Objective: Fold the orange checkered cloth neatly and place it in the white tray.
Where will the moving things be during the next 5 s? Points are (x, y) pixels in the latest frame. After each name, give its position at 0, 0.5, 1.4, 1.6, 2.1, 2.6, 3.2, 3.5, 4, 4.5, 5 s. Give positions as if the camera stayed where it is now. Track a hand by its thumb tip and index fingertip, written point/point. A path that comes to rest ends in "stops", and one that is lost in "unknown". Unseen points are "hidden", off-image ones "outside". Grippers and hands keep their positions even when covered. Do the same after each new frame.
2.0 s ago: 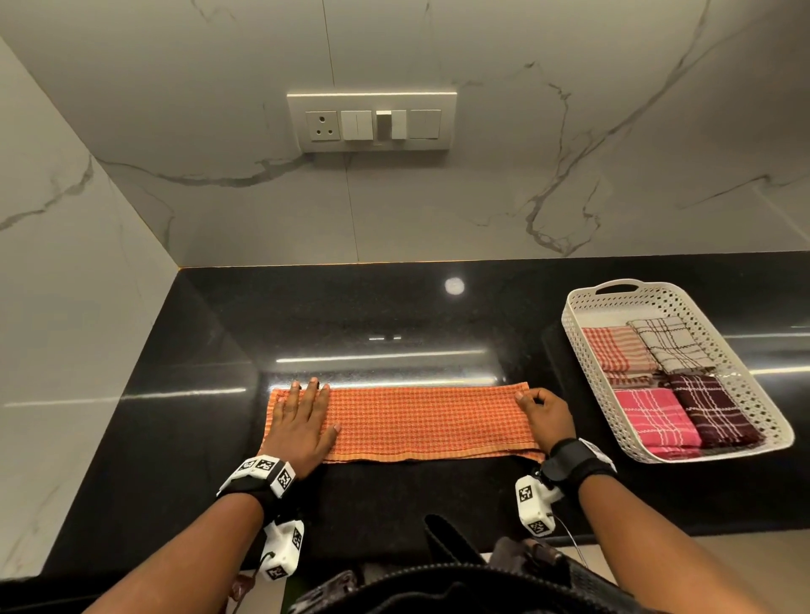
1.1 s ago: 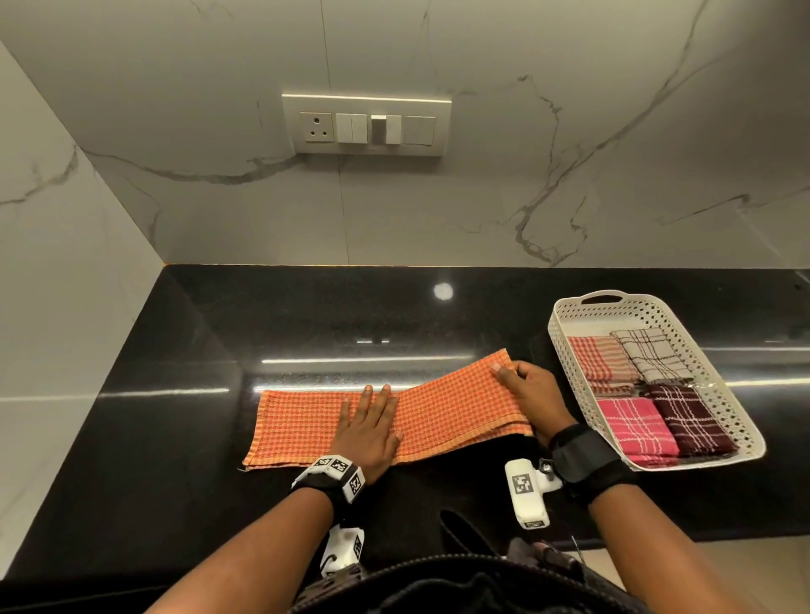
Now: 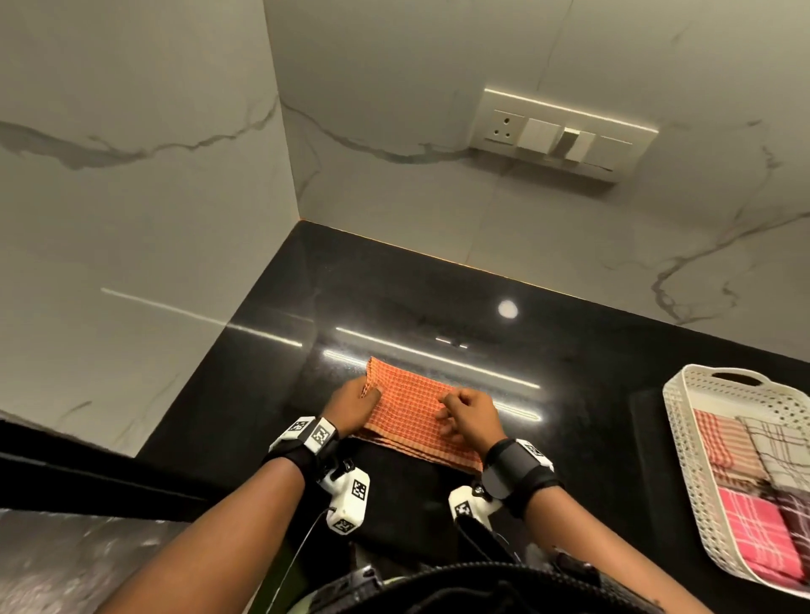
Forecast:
orange checkered cloth: (415, 413) (486, 434) (487, 436) (486, 438) (489, 441) (491, 442) (488, 445) (496, 449) (495, 454) (505, 435) (520, 431)
left hand: (380, 389)/(380, 398) (444, 417)/(444, 419) (483, 446)/(474, 405) (478, 453)/(463, 405) (477, 454)/(463, 404) (479, 458)/(462, 405) (480, 463)/(463, 407) (479, 442)/(464, 407) (488, 432)/(471, 424) (488, 421)/(485, 387) (488, 427)/(494, 404)
right hand: (442, 397)/(436, 404) (531, 441)/(527, 448) (482, 444)/(490, 407) (504, 443)/(517, 408) (544, 440)/(556, 433) (529, 446)/(531, 440) (525, 466)/(527, 468) (556, 440)/(563, 432) (513, 451)/(516, 464) (542, 440)/(558, 416) (553, 441)/(555, 407)

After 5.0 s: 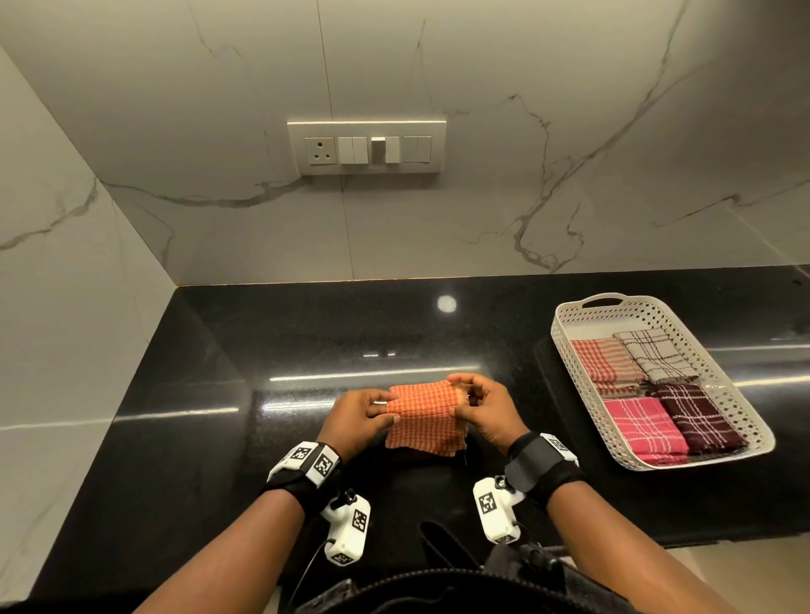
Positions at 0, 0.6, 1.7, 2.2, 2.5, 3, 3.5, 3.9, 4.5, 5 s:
orange checkered cloth: (427, 417) (424, 414) (416, 436) (421, 444) (414, 461) (411, 454) (551, 401) (664, 397) (653, 416) (211, 425)
left hand: (397, 423)/(398, 400) (400, 402)/(399, 400) (417, 460)/(407, 417) (411, 463)/(403, 419) (405, 464)/(394, 418) (395, 447)/(388, 443) (539, 383)/(526, 369) (639, 390)/(627, 361) (627, 403)/(629, 381) (620, 401)/(598, 365)
right hand: (457, 414)/(449, 383) (452, 401)/(452, 396) (417, 451)/(416, 412) (441, 429)/(451, 412) (421, 447)/(433, 455) (422, 445)/(433, 429) (578, 367)/(568, 375) (685, 384)/(681, 370) (672, 413)/(668, 388) (726, 373)/(730, 355)

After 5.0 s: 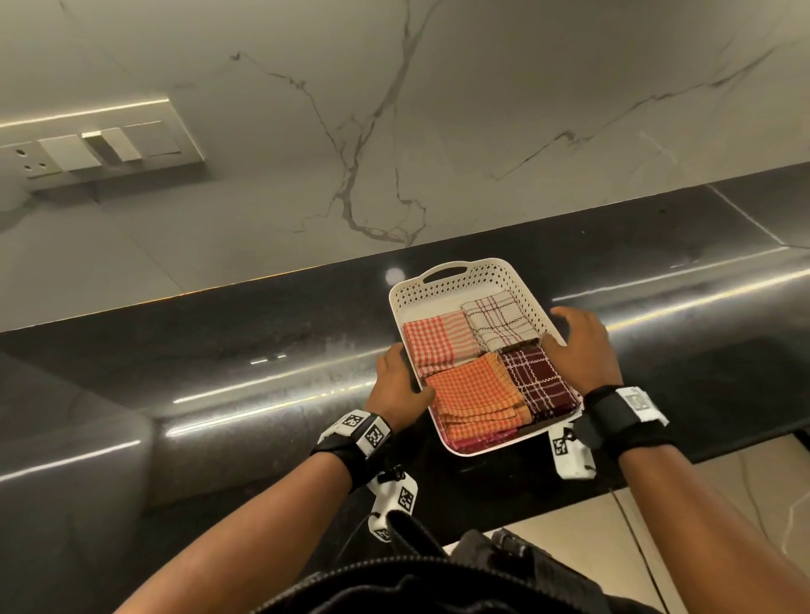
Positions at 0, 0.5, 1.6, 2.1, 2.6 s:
white perforated plastic tray: (487, 354) (460, 357) (26, 444) (4, 453) outside
left hand: (436, 388)/(419, 350) (412, 386)/(404, 368) outside outside outside
right hand: (546, 336)/(553, 314) (526, 350)/(517, 351) (100, 430)/(111, 422) (68, 470)/(67, 443) (8, 446)/(9, 431)

